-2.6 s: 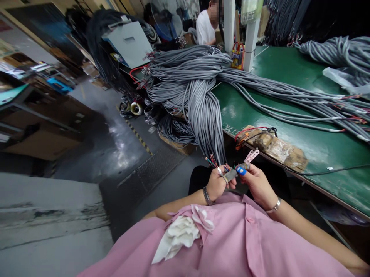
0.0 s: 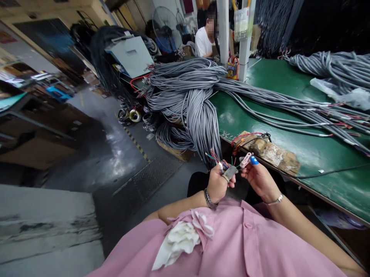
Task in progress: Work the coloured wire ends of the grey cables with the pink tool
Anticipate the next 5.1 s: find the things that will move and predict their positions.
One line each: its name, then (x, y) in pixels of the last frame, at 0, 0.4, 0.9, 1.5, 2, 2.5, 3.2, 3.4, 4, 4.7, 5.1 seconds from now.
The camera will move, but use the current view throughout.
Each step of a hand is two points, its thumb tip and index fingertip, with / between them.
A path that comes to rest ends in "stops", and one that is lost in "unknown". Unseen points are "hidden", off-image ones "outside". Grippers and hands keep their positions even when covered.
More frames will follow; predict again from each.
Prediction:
grey cables with coloured wire ends: (227, 168) (230, 169) (226, 168) (231, 169) (227, 177) hidden hidden hidden hidden hidden hidden
grey cables with coloured wire ends: hidden hidden hidden hidden hidden hidden (230, 184) (234, 180) (229, 175) (232, 176) (230, 174)
left hand: (234, 167)/(233, 172) (239, 169)/(235, 175) (233, 170)/(230, 173) (235, 173)/(235, 170) (231, 182)/(230, 181) unknown
right hand: (252, 158)/(245, 162) (254, 156)/(245, 158) (256, 154)/(245, 159) (253, 155)/(244, 157) (258, 160)/(248, 164) (246, 175)/(245, 176) (235, 180)/(233, 177) (238, 180)/(237, 179) (238, 178)/(237, 178) (237, 177)/(237, 179) (236, 180)/(238, 180)

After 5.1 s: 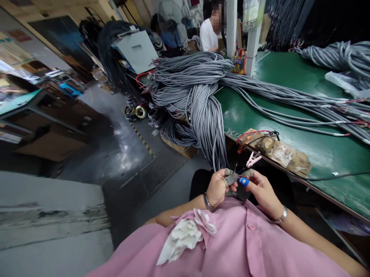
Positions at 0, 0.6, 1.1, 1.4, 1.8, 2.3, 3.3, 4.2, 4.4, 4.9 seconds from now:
grey cables with coloured wire ends: (235, 173) (239, 185) (237, 184) (237, 181) (235, 177) (233, 174) (235, 174) (246, 178) (245, 181) (245, 175)
left hand: (237, 175)/(234, 179) (248, 194)/(242, 195) (245, 189)/(240, 195) (242, 184)/(239, 190) (238, 179)/(237, 184) (234, 175)/(233, 181) (234, 174)/(231, 181) (247, 177)/(244, 181) (247, 181)/(242, 184) (247, 175)/(244, 181)
right hand: (242, 180)/(243, 180) (242, 178)/(242, 179) (241, 181)/(241, 182) (244, 176)/(243, 177) (243, 181)/(245, 183) (245, 181)/(243, 181) (254, 173)/(251, 176) (263, 154)/(250, 159) (267, 154)/(250, 160) (261, 158)/(254, 164)

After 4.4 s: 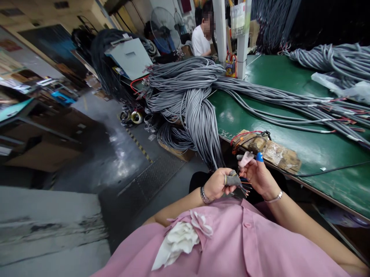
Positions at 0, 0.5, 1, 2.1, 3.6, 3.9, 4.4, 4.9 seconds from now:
grey cables with coloured wire ends: (239, 181) (238, 175) (239, 174) (233, 173) (235, 186) (232, 178) (230, 178) (227, 175)
left hand: (240, 181)/(236, 184) (240, 175)/(237, 181) (240, 176)/(237, 181) (234, 174)/(233, 179) (243, 190)/(239, 194) (237, 178)/(235, 185) (235, 180)/(234, 186) (231, 176)/(231, 182)
right hand: (258, 154)/(243, 160) (253, 158)/(247, 164) (255, 154)/(243, 160) (255, 154)/(242, 160) (235, 182)/(236, 182) (241, 178)/(240, 178) (235, 176)/(235, 176) (234, 176)/(235, 177)

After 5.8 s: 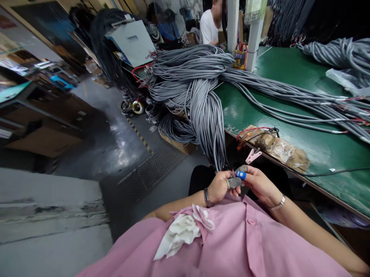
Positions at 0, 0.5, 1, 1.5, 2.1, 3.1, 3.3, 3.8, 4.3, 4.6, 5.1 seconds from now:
grey cables with coloured wire ends: (235, 176) (233, 172) (235, 173) (235, 176) (239, 167) (241, 172) (240, 170) (240, 167) (238, 168) (239, 166) (237, 168)
left hand: (241, 179)/(240, 188) (238, 175)/(237, 180) (240, 175)/(238, 183) (241, 179)/(238, 185) (242, 168)/(240, 172) (245, 174)/(243, 177) (244, 172)/(241, 176) (244, 168)/(242, 172) (242, 171)/(239, 175) (243, 167)/(241, 173) (241, 169)/(238, 174)
right hand: (238, 174)/(239, 176) (238, 172)/(238, 170) (240, 171)/(242, 174) (240, 172)/(240, 174) (261, 150)/(248, 156) (265, 150)/(252, 157) (259, 153)/(251, 156) (261, 150)/(252, 154) (263, 151)/(251, 155) (260, 152)/(251, 156) (267, 151)/(251, 156)

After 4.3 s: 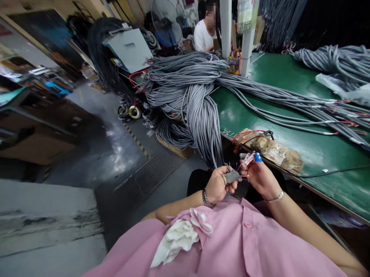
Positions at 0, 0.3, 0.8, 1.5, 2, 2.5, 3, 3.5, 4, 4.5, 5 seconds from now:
left hand: (237, 174)/(235, 179) (239, 171)/(237, 176) (236, 172)/(234, 177) (236, 171)/(234, 174) (243, 182)/(240, 186) (239, 176)/(237, 186) (237, 175)/(235, 183) (241, 179)/(237, 185) (238, 179)/(236, 184) (239, 180)/(236, 184) (234, 173)/(231, 178)
right hand: (257, 154)/(246, 158) (255, 155)/(246, 159) (261, 153)/(246, 159) (248, 165)/(243, 169) (239, 175)/(238, 173) (240, 174)/(240, 175) (241, 173)/(241, 174) (240, 172)/(240, 174) (239, 175)/(239, 177) (239, 175)/(238, 177) (244, 169)/(242, 173)

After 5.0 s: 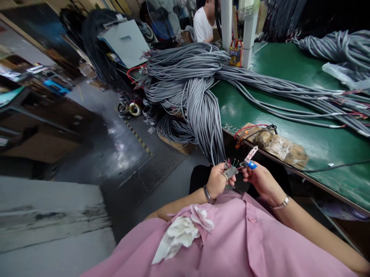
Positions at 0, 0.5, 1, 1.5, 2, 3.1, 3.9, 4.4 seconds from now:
grey cables with coloured wire ends: (232, 166) (233, 167) (233, 165) (239, 163) (239, 165) (238, 166) (239, 163) (234, 163)
left hand: (236, 168)/(234, 174) (237, 168)/(235, 175) (236, 166)/(236, 170) (243, 164)/(243, 169) (244, 168)/(244, 173) (242, 168)/(241, 173) (243, 168)/(242, 169) (239, 169)/(237, 169)
right hand: (247, 164)/(245, 169) (241, 170)/(243, 171) (259, 158)/(252, 163) (260, 149)/(248, 156) (264, 148)/(248, 153) (266, 148)/(250, 154) (259, 149)/(250, 150) (260, 150)/(248, 155)

